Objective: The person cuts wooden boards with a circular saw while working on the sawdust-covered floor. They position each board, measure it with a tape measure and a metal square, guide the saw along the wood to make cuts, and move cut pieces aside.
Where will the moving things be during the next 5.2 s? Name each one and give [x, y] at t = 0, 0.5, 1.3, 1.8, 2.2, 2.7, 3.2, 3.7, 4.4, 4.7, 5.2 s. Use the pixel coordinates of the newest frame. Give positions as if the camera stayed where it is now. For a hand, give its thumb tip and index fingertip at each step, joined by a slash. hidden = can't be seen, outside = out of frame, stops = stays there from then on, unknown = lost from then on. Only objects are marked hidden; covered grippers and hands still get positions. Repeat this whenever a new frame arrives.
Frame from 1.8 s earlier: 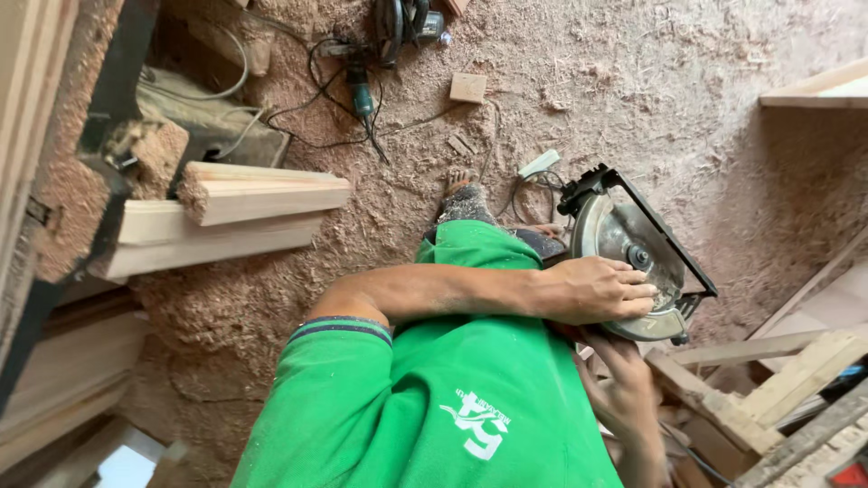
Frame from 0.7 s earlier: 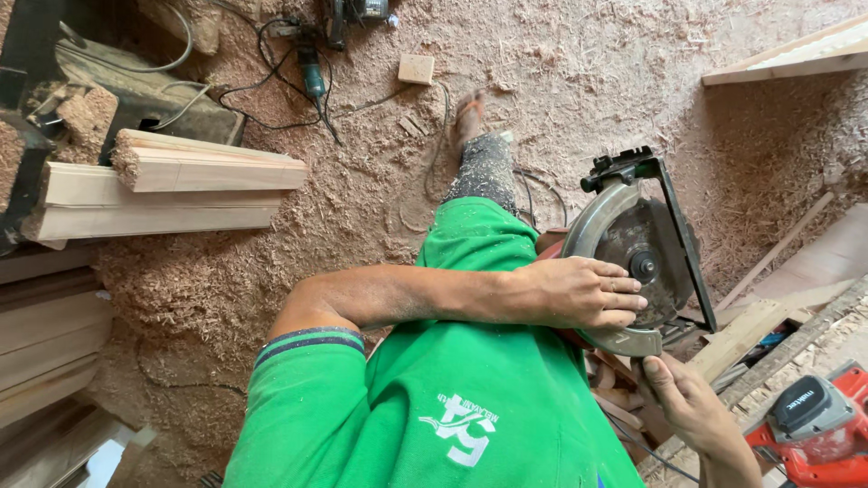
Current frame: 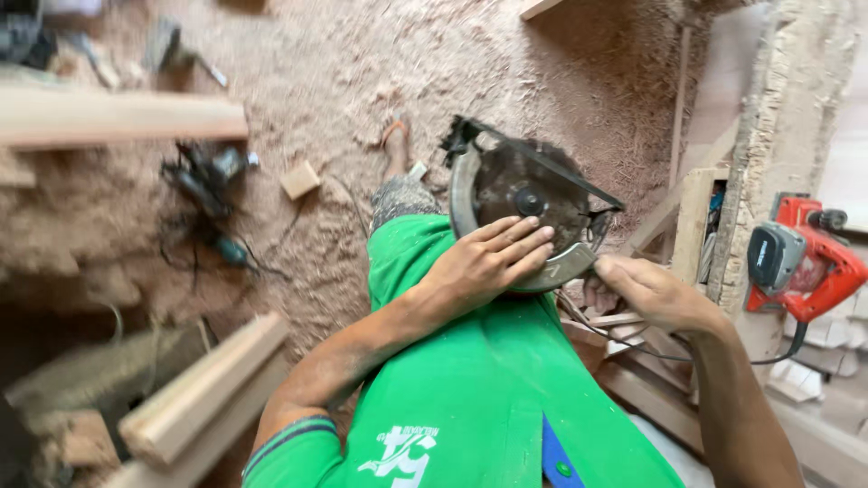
circular saw: [526, 206] [478, 90] [482, 75] [484, 74] [478, 74] [478, 85] [508, 48] [497, 68] outside outside outside
left hand: [516, 272]/[542, 247] [444, 151]/[476, 136] [452, 114]/[493, 103] [449, 114]/[479, 111] [441, 112]/[459, 116] [440, 117]/[456, 125] [442, 86]/[499, 93] [470, 102]/[504, 102] [617, 28]/[655, 27] [687, 9]/[735, 5] outside
right hand: [599, 266]/[589, 292] [547, 191]/[553, 173] [560, 110]/[568, 105] [564, 116]/[565, 120] [562, 132]/[568, 128] [556, 150]/[560, 146] [510, 166]/[534, 165] [529, 182]/[489, 204] [680, 99]/[667, 107] [723, 87]/[706, 95] [729, 98]/[695, 103]

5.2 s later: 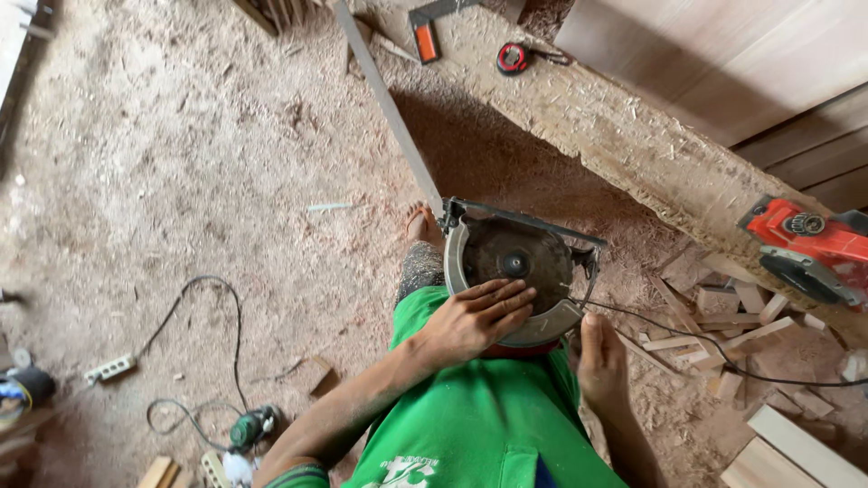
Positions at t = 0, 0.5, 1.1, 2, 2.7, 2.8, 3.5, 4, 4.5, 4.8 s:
circular saw: [515, 268] [482, 194] [524, 331] [482, 389] [484, 438] [485, 438] [505, 438] [511, 434] [509, 412] [497, 400]
metal rip guide with wooden fence: hidden outside outside [511, 199] [545, 401] [548, 428] [557, 386] [569, 369] [553, 348] [542, 325]
left hand: [502, 331]/[526, 305] [445, 231]/[481, 211] outside [505, 202]/[516, 210] [542, 294]/[566, 299] [545, 310]/[564, 319] [566, 316]/[558, 312] [589, 320]/[582, 310] [605, 321]/[601, 302] [604, 306]/[604, 292]
right hand: [591, 317]/[576, 336] [446, 272]/[445, 232] [467, 359]/[497, 328] [415, 425]/[423, 385] [412, 478]/[419, 444] [411, 478]/[420, 444] [460, 463]/[463, 437] [467, 457]/[473, 433] [480, 445]/[492, 421] [473, 437]/[481, 415]

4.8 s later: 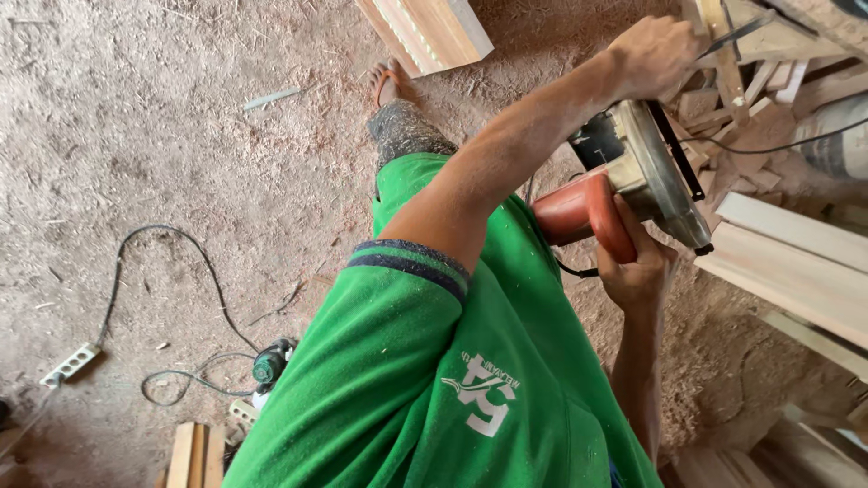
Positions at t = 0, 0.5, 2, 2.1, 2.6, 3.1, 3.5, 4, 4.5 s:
circular saw: [635, 179] [628, 174] [576, 100] [573, 90] [574, 100] [593, 136] [611, 141] [617, 130] [626, 125]
metal rip guide with wooden fence: [722, 43] [698, 41] outside outside outside outside outside outside outside
left hand: [704, 57]/[694, 46] [562, 136]/[571, 96] [539, 82]/[521, 70] [533, 69]/[513, 79] [540, 76]/[507, 83] outside [606, 21]/[609, 38] [609, 12]/[600, 13] [594, 20]/[580, 21]
right hand: [606, 232]/[621, 200] [594, 223]/[605, 186] [552, 156]/[538, 140] [552, 147]/[539, 133] [555, 160]/[548, 148] [547, 197]/[552, 139] [567, 207]/[565, 162] [569, 201]/[566, 150] [574, 197]/[574, 141]

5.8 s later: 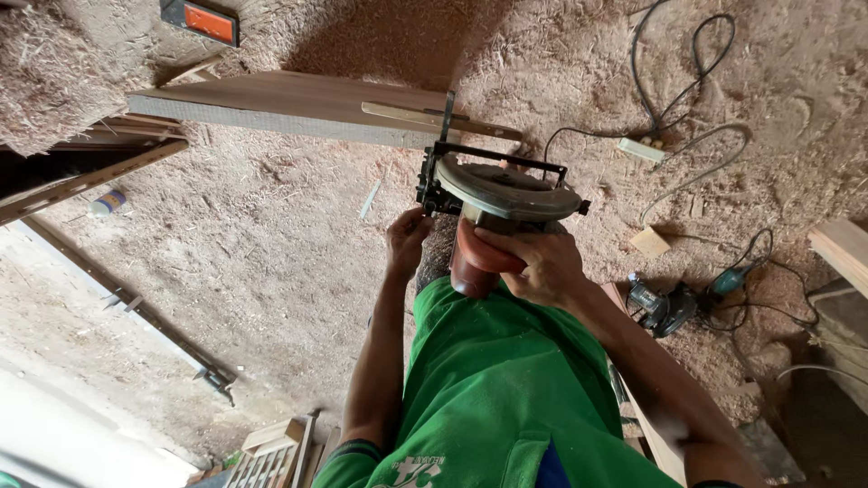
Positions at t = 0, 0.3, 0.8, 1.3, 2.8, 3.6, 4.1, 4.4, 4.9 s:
circular saw: [499, 197] [494, 191] [489, 193] [484, 195] [488, 198] [486, 197] [547, 218] [566, 235] [568, 236]
metal rip guide with wooden fence: [446, 122] [437, 128] [434, 131] [431, 130] [431, 130] [430, 129] [491, 131] [517, 147] [527, 153]
left hand: [429, 219]/[427, 208] [428, 225]/[424, 203] [428, 212]/[429, 209] [425, 211]/[424, 211] [422, 212]/[426, 217] [422, 211]/[425, 212] [457, 217]/[436, 201] [488, 214]/[468, 223] [493, 217]/[474, 220]
right hand: [504, 268]/[479, 232] [503, 266]/[470, 225] [499, 268]/[468, 228] [493, 267]/[463, 230] [498, 276]/[468, 232] [495, 273]/[465, 231] [533, 310]/[507, 262] [546, 328]/[532, 285] [550, 332]/[537, 292]

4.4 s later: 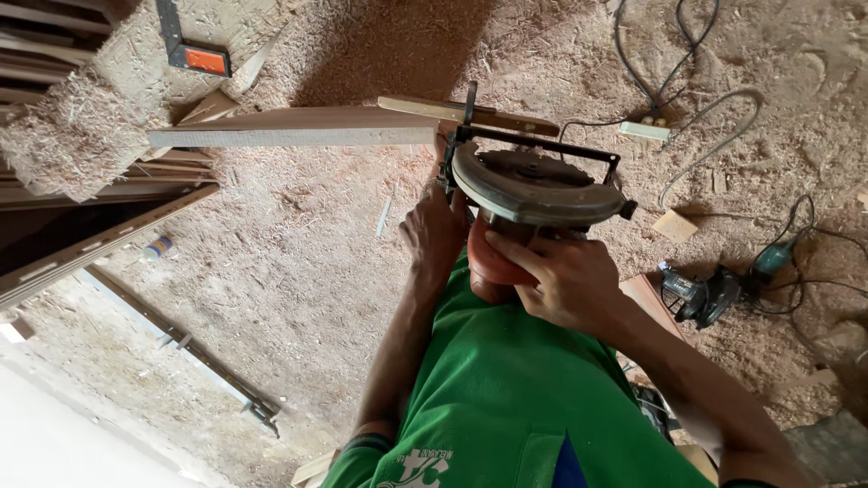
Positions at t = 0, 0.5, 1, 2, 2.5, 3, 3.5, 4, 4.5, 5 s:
circular saw: [532, 192] [535, 194] [531, 183] [523, 182] [524, 183] [523, 182] [517, 179] [509, 183] [515, 183] [527, 182]
metal rip guide with wooden fence: [468, 114] [478, 118] [471, 105] [460, 110] [465, 111] [465, 108] [460, 107] [448, 111] [452, 111] [471, 108]
left hand: [462, 189]/[447, 203] [471, 195]/[453, 200] [463, 178]/[450, 203] [459, 184]/[442, 193] [466, 189]/[449, 189] [458, 180]/[441, 203] [455, 198]/[438, 188] [449, 199]/[436, 200] [448, 195]/[435, 195] [462, 169]/[430, 167]
right hand: [514, 280]/[489, 234] [519, 284]/[494, 240] [512, 280]/[488, 235] [509, 277]/[481, 235] [512, 275]/[485, 231] [507, 276]/[480, 230] [501, 272]/[475, 230] [493, 274]/[465, 235] [498, 272]/[470, 231] [500, 273]/[472, 231]

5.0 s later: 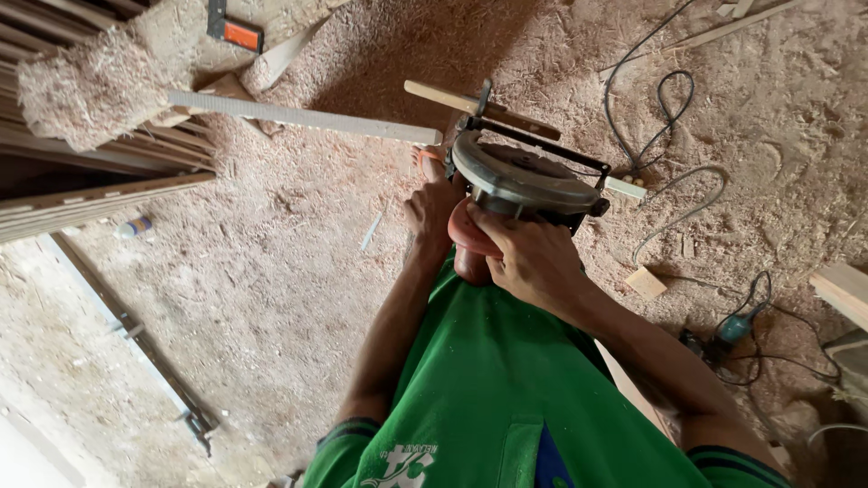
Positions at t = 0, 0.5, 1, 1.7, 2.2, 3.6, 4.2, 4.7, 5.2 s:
circular saw: [522, 183] [529, 178] [491, 170] [464, 178] [456, 186] [391, 180] [358, 173] [338, 173] [306, 170]
metal rip guide with wooden fence: [481, 108] [485, 107] [445, 110] [418, 127] [409, 134] [347, 127] [311, 121] [292, 121] [259, 117]
left hand: [464, 171]/[434, 167] [470, 171]/[455, 183] [436, 174]/[409, 165] [417, 184]/[391, 153] [408, 189]/[392, 160] [349, 176]/[334, 157] [317, 172]/[304, 147] [298, 172]/[287, 147] [267, 171]/[258, 147]
right hand: [488, 253]/[469, 207] [493, 256]/[471, 204] [473, 229]/[454, 188] [458, 234]/[451, 210] [454, 248]/[443, 216] [385, 238]/[374, 209] [347, 230]/[337, 203] [325, 228]/[313, 201] [287, 228]/[276, 198]

